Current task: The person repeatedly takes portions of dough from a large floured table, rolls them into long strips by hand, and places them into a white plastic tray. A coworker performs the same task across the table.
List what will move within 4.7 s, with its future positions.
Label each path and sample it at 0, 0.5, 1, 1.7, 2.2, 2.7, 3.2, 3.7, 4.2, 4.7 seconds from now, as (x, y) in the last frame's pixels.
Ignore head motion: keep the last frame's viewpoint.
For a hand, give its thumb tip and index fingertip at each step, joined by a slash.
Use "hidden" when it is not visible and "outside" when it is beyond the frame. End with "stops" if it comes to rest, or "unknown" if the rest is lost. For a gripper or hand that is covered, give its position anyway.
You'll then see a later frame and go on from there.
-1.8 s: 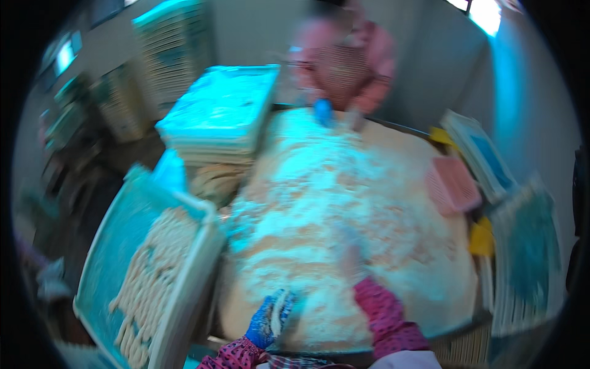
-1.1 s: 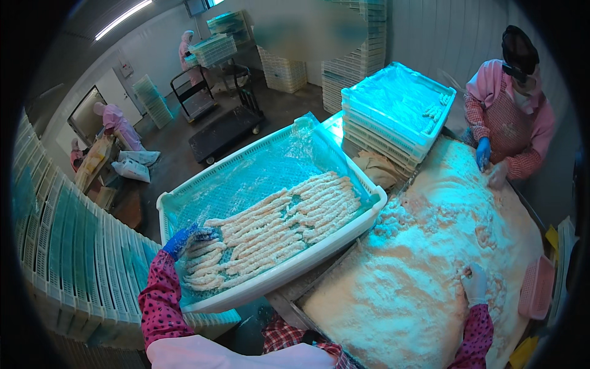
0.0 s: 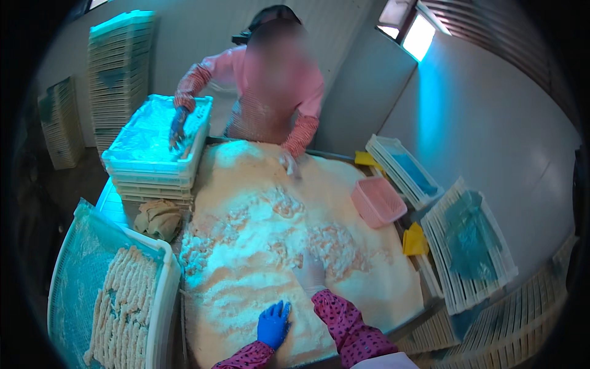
floured dough strip: (275, 307) (263, 304) (240, 327) (250, 315) (248, 329) (126, 269) (111, 269) hidden hidden hidden
floured dough strip: hidden hidden hidden hidden hidden (293, 251) (300, 246) (254, 313) (249, 314) (268, 331)
left hand: (291, 324)/(289, 305) (270, 308)/(264, 298) (246, 336)/(244, 318) (250, 311)/(254, 308) (233, 322)/(242, 312) (113, 269)/(119, 254) (102, 258)/(103, 248) (249, 337)/(237, 307) (248, 318)/(245, 306) (253, 320)/(270, 311)
right hand: (296, 266)/(302, 256) (300, 266)/(306, 259) (300, 316)/(298, 301) (300, 305)/(299, 291) (255, 323)/(249, 297) (290, 255)/(294, 250) (291, 253)/(294, 248) (291, 316)/(285, 304) (295, 316)/(293, 305) (277, 308)/(277, 288)

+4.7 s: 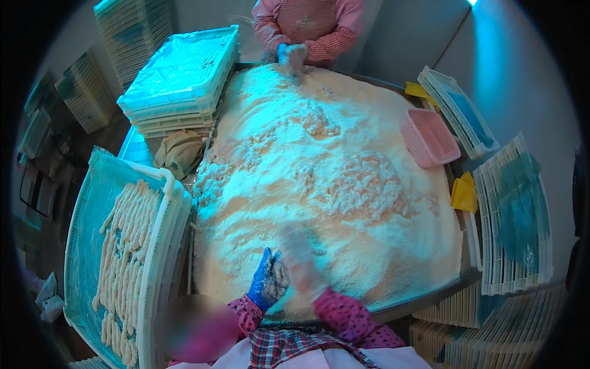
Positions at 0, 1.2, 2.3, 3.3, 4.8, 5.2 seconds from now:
floured dough strip: (278, 274) (89, 317) hidden hidden hidden hidden
floured dough strip: hidden (314, 202) (282, 250) (276, 256) (275, 260) (257, 262)
left hand: (265, 258)/(287, 249) (88, 302)/(89, 294) (281, 274)/(274, 247) (275, 262)/(273, 252) (257, 272)/(256, 243) (244, 270)/(251, 246)
right hand: (293, 247)/(296, 221) (309, 210)/(307, 202) (303, 257)/(305, 232) (308, 256)/(308, 242) (262, 277)/(253, 252) (244, 288)/(245, 246)

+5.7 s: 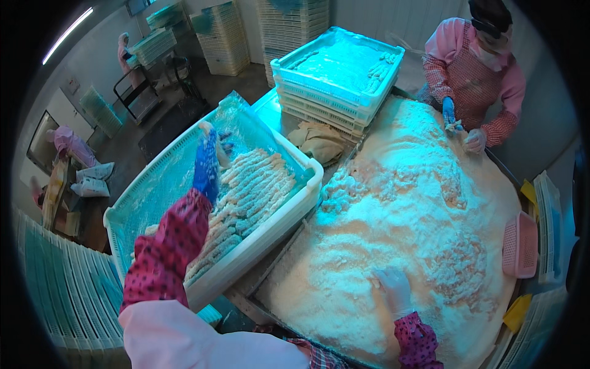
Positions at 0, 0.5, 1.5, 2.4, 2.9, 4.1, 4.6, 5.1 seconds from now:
floured dough strip: (217, 145) (217, 174) hidden hidden hidden hidden hidden hidden
floured dough strip: (376, 281) (393, 279) (358, 294) (169, 174) (159, 222) hidden hidden hidden
floured dough strip: hidden hidden hidden (445, 261) (466, 265) (362, 305) (373, 298) (265, 147)
left hand: (219, 140)/(231, 138) (210, 155)/(216, 152) (354, 276)/(370, 276) (164, 170)/(179, 165) (159, 200)/(169, 204) (366, 296)/(375, 286) (365, 282)/(381, 272) (258, 136)/(275, 141)
right hand: (380, 283)/(378, 270) (375, 279)/(382, 265) (360, 288)/(369, 265) (439, 265)/(443, 261) (457, 264)/(461, 259) (392, 295)/(406, 277) (378, 302)/(399, 275) (467, 278)/(470, 274)

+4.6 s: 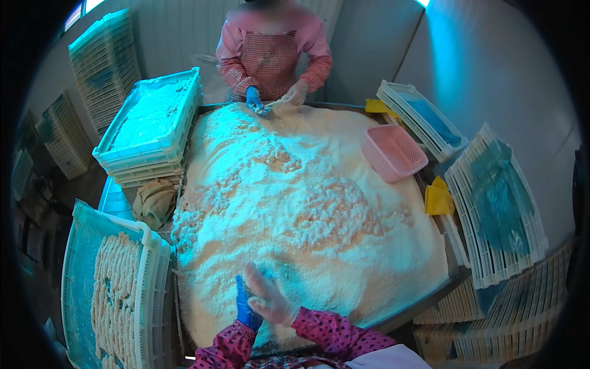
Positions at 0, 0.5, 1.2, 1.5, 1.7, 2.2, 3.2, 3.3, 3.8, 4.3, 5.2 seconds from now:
floured dough strip: (253, 291) (102, 236) hidden hidden hidden hidden hidden hidden hidden hidden hidden
floured dough strip: hidden hidden (284, 302) (274, 290) (266, 301) (259, 297) (263, 315) (260, 315) (93, 292) (88, 313) hidden
floured dough strip: hidden hidden hidden hidden hidden hidden hidden hidden (304, 276) (307, 269) (251, 304)
left hand: (238, 283)/(249, 265) (93, 231)/(105, 226) (167, 275)/(161, 247) (271, 304)/(260, 281) (268, 311)/(263, 287) (252, 312)/(253, 292) (256, 303)/(268, 296) (244, 298)/(257, 285) (81, 290)/(90, 278) (78, 301)/(85, 296) (239, 297)/(248, 290)
right hand: (252, 291)/(249, 260) (342, 209)/(342, 204) (300, 308)/(297, 297) (287, 301)/(295, 281) (307, 291)/(319, 269) (287, 298)/(286, 287) (254, 309)/(250, 283) (250, 318)/(239, 290) (302, 281)/(298, 270) (302, 273)/(297, 267) (305, 288)/(300, 270)

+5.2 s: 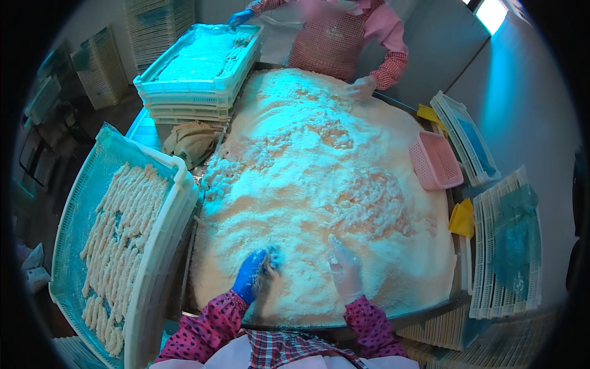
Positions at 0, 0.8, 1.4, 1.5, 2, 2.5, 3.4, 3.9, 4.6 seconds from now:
floured dough strip: (271, 265) (246, 272) (86, 280) (85, 281) (88, 292) hidden hidden hidden hidden
floured dough strip: hidden hidden hidden hidden hidden hidden (289, 271) (223, 242) (96, 219)
left hand: (261, 255)/(271, 250) (240, 258)/(257, 255) (73, 276)/(81, 274) (76, 274)/(83, 273) (84, 302)/(82, 292) (239, 289)/(236, 253) (275, 259)/(291, 249) (206, 234)/(226, 226) (88, 203)/(95, 201)
right hand: (329, 260)/(329, 241) (337, 221)/(350, 206) (397, 199)/(400, 194) (399, 198)/(402, 195) (408, 196)/(409, 195) (322, 268)/(330, 246) (291, 260)/(293, 235) (347, 220)/(347, 215) (348, 219)/(353, 214)

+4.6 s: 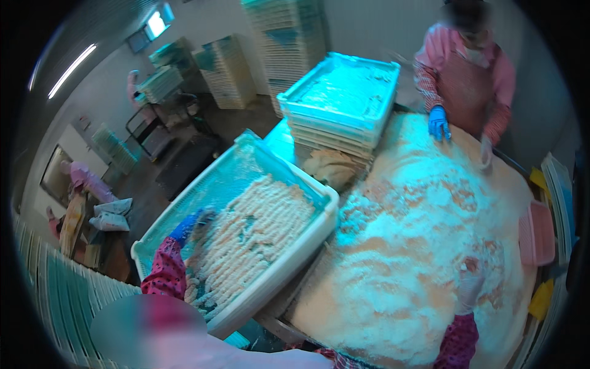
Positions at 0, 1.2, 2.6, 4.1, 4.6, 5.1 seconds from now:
floured dough strip: (471, 265) (358, 280) (360, 301) hidden hidden hidden
floured dough strip: hidden hidden hidden (407, 298) (381, 279) (366, 277)
left hand: (196, 208)/(204, 208) (354, 288)/(360, 273) (356, 286)/(369, 284) (396, 306)/(412, 294) (376, 282)/(388, 270) (365, 283)/(372, 266)
right hand: (450, 267)/(454, 262) (405, 307)/(404, 294) (400, 300)/(418, 279) (457, 288)/(462, 277) stops

